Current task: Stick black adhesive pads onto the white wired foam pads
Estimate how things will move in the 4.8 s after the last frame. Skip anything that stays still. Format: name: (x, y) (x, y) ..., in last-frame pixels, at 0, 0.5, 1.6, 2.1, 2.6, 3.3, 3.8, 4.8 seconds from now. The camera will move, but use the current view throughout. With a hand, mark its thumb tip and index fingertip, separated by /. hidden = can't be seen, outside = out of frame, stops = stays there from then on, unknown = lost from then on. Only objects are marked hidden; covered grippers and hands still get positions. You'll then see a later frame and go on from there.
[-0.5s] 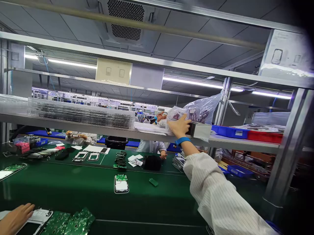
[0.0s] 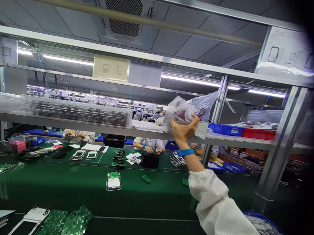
clear plastic bag of wired foam pads: (181, 117) (206, 180) (153, 226) (158, 225) (158, 219) (166, 227) (166, 225) (160, 228)
right hand: (174, 120)/(192, 116) (208, 188)/(227, 184) (166, 226)/(160, 218) (167, 206)/(168, 213) (173, 196)/(171, 194) (163, 199)/(171, 206) (163, 190)/(162, 192) (152, 206)/(155, 204)

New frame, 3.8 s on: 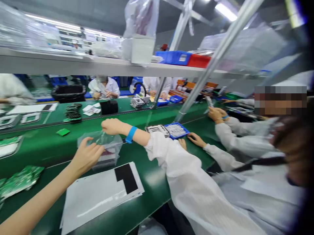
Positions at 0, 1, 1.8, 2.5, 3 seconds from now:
clear plastic bag of wired foam pads: (104, 152) (104, 154) (101, 153) (101, 140) (78, 195)
left hand: (100, 149)/(101, 154) (101, 150)/(102, 147) (100, 145)/(97, 144) (92, 126)/(97, 127) (7, 172)/(10, 178)
right hand: (104, 129)/(105, 131) (97, 143)/(100, 141) (100, 128)/(103, 136) (112, 154)/(111, 144) (119, 183)/(117, 166)

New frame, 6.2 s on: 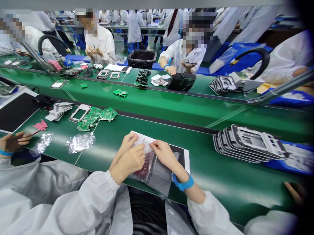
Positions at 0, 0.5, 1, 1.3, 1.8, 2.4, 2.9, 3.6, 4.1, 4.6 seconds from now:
clear plastic bag of wired foam pads: (153, 170) (151, 170) (149, 169) (148, 169) (143, 172) (145, 169) (145, 167) (146, 163) (145, 159) (142, 161)
left hand: (138, 137)/(138, 136) (134, 137)/(134, 136) (134, 137)/(135, 134) (134, 144)/(135, 139) (135, 147)/(134, 134) (135, 147)/(136, 147) (131, 147)/(134, 141) (140, 142)/(138, 145) (136, 140)/(136, 145) (137, 140)/(139, 142)
right hand: (151, 144)/(152, 151) (150, 144)/(149, 150) (149, 144)/(148, 150) (148, 144)/(148, 150) (136, 152)/(141, 145) (143, 156)/(144, 158) (146, 153)/(151, 157) (143, 152)/(149, 156) (149, 149)/(154, 158) (145, 145)/(147, 149)

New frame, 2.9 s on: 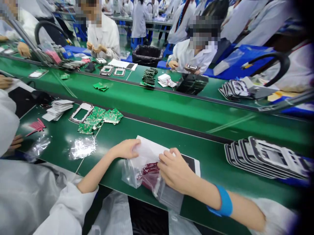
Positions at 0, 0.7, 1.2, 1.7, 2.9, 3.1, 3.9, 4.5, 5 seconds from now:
clear plastic bag of wired foam pads: (156, 182) (157, 179) (158, 174) (154, 177) (167, 172) (170, 172) (156, 181) (150, 179) (150, 173)
left hand: (139, 156)/(142, 148) (149, 151)/(147, 155) (144, 149)/(144, 154) (145, 149)/(147, 150) (146, 151)/(149, 157) (141, 150)/(143, 155) (143, 158)/(144, 149) (138, 192)/(137, 189) (133, 185)/(133, 190)
right hand: (158, 167)/(163, 172) (155, 166)/(160, 169) (162, 164)/(166, 172) (156, 157)/(159, 161) (160, 159)/(165, 161) (166, 157)/(171, 161) (161, 157)/(158, 156) (139, 192)/(144, 184) (143, 189)/(146, 190)

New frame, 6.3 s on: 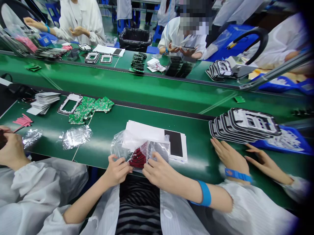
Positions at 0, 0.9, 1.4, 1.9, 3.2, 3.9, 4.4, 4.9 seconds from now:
clear plastic bag of wired foam pads: (142, 154) (146, 157) (145, 156) (146, 158) stops
left hand: (128, 166)/(131, 169) (145, 152)/(147, 142) (155, 155)/(150, 140) (152, 157)/(149, 144) (151, 153)/(147, 140) (153, 155)/(145, 141) (148, 155)/(143, 144) (147, 148)/(144, 145)
right hand: (145, 169)/(148, 173) (174, 147)/(169, 143) (169, 143)/(166, 156) (199, 139)/(190, 141) (167, 136)/(172, 144) (164, 137)/(170, 145) stops

